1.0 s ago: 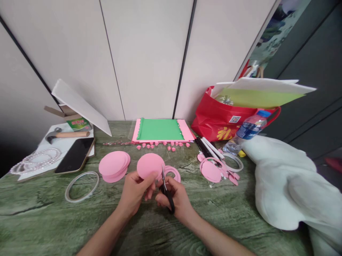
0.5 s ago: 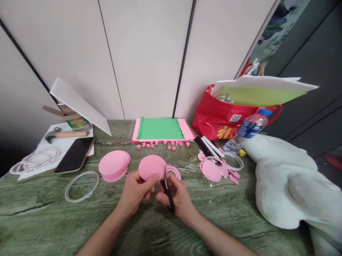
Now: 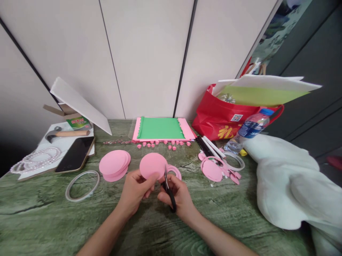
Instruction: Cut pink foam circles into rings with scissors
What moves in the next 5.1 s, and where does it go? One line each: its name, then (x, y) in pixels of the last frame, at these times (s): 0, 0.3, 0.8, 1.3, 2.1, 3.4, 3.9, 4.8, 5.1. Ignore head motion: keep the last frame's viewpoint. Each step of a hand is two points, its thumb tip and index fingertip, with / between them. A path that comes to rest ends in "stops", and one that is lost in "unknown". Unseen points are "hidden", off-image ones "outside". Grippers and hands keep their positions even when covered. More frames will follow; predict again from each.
left hand: (159, 174)/(154, 185) (159, 174)/(154, 183) (159, 172)/(156, 184) (162, 176)/(156, 189) (161, 175)/(158, 184) (163, 177)/(158, 188) (161, 176)/(159, 184) (159, 171)/(157, 178) (160, 174)/(157, 180)
right hand: (156, 198)/(160, 185) (156, 198)/(161, 186) (155, 197)/(160, 188) (155, 200)/(160, 182) (155, 199)/(161, 185) (158, 196)/(163, 178) (159, 195)/(163, 182) (156, 199)/(162, 187) (156, 198)/(163, 184)

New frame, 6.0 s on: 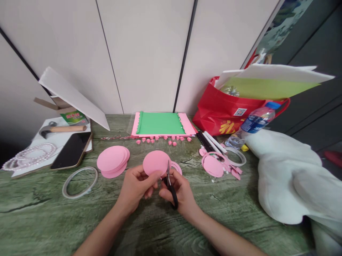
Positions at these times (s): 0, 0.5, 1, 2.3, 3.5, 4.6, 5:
right hand: (159, 193)/(163, 180) (158, 192)/(162, 181) (153, 198)/(160, 188) (157, 194)/(161, 182) (155, 195)/(163, 180) (156, 194)/(161, 183) (152, 199)/(159, 188)

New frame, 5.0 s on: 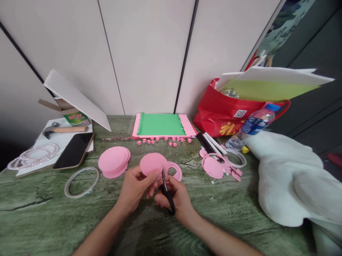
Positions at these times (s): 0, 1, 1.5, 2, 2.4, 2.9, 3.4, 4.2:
right hand: (152, 199)/(159, 188) (155, 198)/(160, 185) (156, 197)/(160, 185) (153, 200)/(159, 188) (154, 199)/(161, 181) (157, 196)/(161, 183) (158, 195)/(161, 184) (155, 200)/(159, 188)

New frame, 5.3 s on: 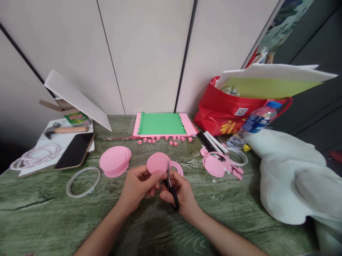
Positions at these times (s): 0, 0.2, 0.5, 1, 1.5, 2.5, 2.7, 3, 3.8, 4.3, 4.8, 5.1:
left hand: (162, 173)/(162, 179) (162, 172)/(160, 179) (160, 170)/(157, 179) (161, 171)/(157, 178) (161, 171)/(158, 178) (158, 168)/(155, 176) (157, 167)/(153, 176) (159, 168)/(156, 179) (164, 174)/(159, 184) (161, 172)/(159, 180) (158, 169)/(155, 178) (159, 169)/(155, 180)

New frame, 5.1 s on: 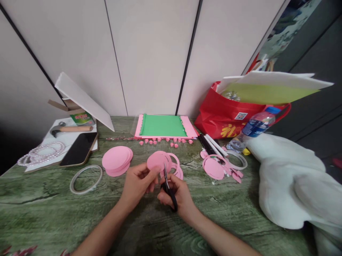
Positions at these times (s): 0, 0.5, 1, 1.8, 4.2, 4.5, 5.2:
black-handled scissors: (168, 190) (169, 188) (169, 188) (170, 188) (188, 154) (184, 163) (160, 175)
pink foam circle: (158, 163) (160, 164) (160, 164) (160, 165) (179, 140) (174, 146) (152, 156)
right hand: (155, 197)/(161, 186) (158, 196)/(161, 180) (159, 194)/(159, 183) (157, 194)/(162, 185) (180, 156)/(177, 152) (174, 167)/(173, 160) (148, 180)/(150, 170)

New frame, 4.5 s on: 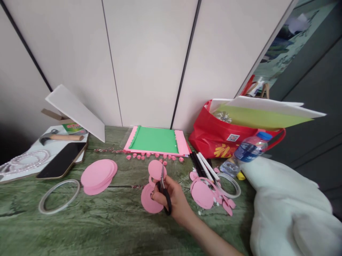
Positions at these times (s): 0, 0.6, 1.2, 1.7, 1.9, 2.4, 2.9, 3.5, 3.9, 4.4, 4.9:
black-handled scissors: (164, 191) (134, 204) (133, 218) (144, 215) (144, 216) (145, 217) (144, 218) (143, 220) stops
pink foam circle: (156, 170) (130, 180) (132, 191) (136, 187) (138, 189) (138, 191) (138, 190) (135, 191) (136, 193) (135, 194) (135, 191)
right hand: (150, 196)/(153, 185) (118, 210)/(126, 196) (114, 226)/(127, 205) (128, 226)/(141, 200) (129, 225)/(141, 202) (130, 226)/(140, 207) (130, 228)/(140, 210) (129, 229)/(137, 213) (126, 232)/(135, 212) (126, 233)/(133, 213) (128, 230)/(136, 213)

